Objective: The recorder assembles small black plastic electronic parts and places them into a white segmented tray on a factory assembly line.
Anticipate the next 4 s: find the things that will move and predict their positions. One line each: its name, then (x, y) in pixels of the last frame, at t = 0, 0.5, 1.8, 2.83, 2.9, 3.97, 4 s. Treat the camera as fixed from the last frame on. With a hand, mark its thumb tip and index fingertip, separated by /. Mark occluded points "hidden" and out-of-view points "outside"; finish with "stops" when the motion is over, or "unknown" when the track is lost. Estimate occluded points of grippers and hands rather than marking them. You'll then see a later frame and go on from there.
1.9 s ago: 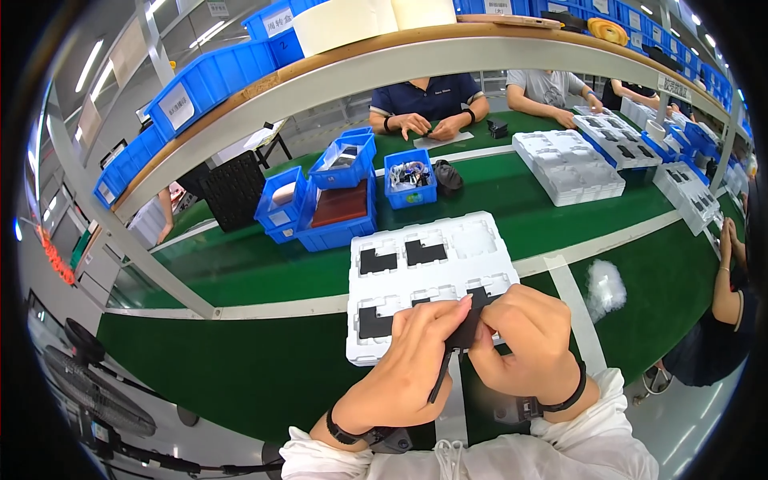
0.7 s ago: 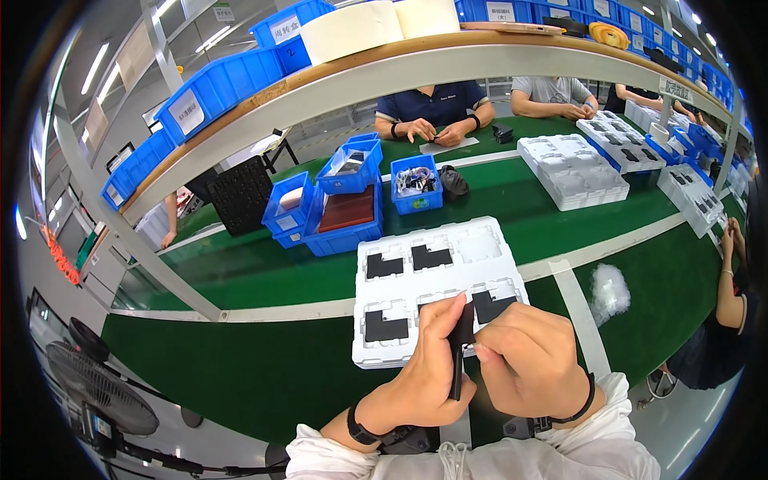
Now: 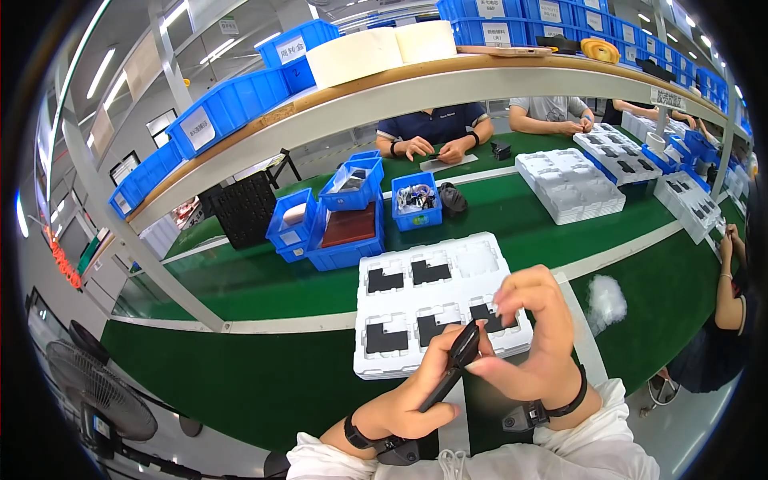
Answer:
black L-shaped plastic part: (455, 364) (449, 358) (436, 345) (448, 341) (447, 341) (426, 344) (428, 340)
left hand: (451, 411)/(476, 326) (448, 410)/(469, 317) (437, 393)/(435, 286) (480, 402)/(443, 295) (480, 420)/(449, 296) (417, 360)/(423, 315) (417, 359)/(425, 310)
right hand: (470, 355)/(503, 309) (479, 331)/(516, 257) (453, 337)/(447, 337) (459, 329)/(460, 332) (460, 329)/(460, 331) (459, 334)/(455, 325) (460, 331)/(455, 322)

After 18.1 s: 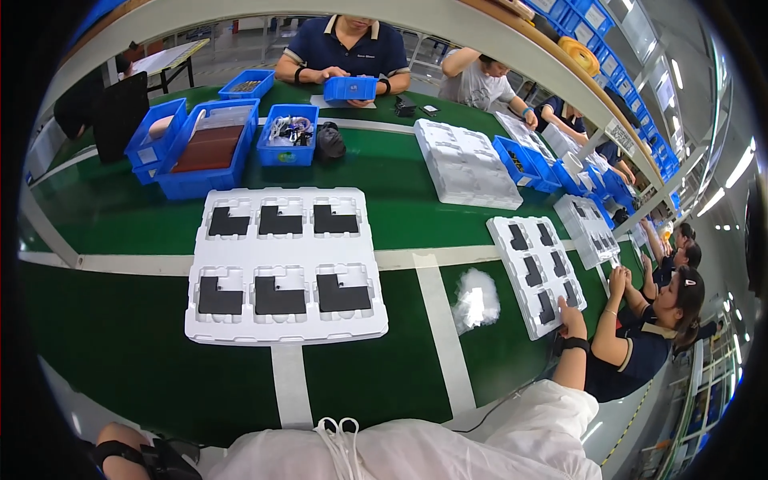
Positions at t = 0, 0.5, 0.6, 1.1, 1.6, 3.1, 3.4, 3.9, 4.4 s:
white segmented tray with black parts: (536, 274) (552, 266) (551, 265) (549, 257) (551, 219) (297, 265) (266, 292) (281, 258) (284, 252)
right hand: (561, 296)/(561, 320) (579, 326)/(574, 331) (568, 313)/(563, 316) (600, 287)/(634, 267) (584, 221)/(589, 203) (376, 322)/(388, 288) (377, 320)/(376, 294) (377, 340)/(384, 303) (365, 357)/(377, 310)

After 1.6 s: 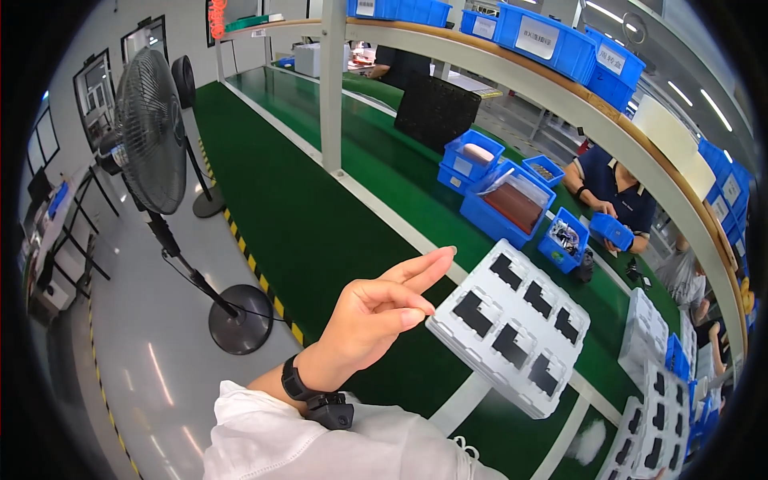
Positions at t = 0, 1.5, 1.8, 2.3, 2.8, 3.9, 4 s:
white segmented tray with black parts: (662, 422) (515, 336) (489, 336) (507, 323) stops
left hand: (420, 320)/(433, 314) (404, 377)/(406, 389) (418, 341)/(418, 333) (456, 276)/(453, 272) (471, 266)/(474, 257) (422, 260)/(435, 268) (418, 256)/(432, 265)
right hand: (679, 431)/(690, 422) (541, 409)/(562, 394) (549, 406)/(561, 391) (529, 420)/(552, 401) (516, 424)/(546, 402) outside outside

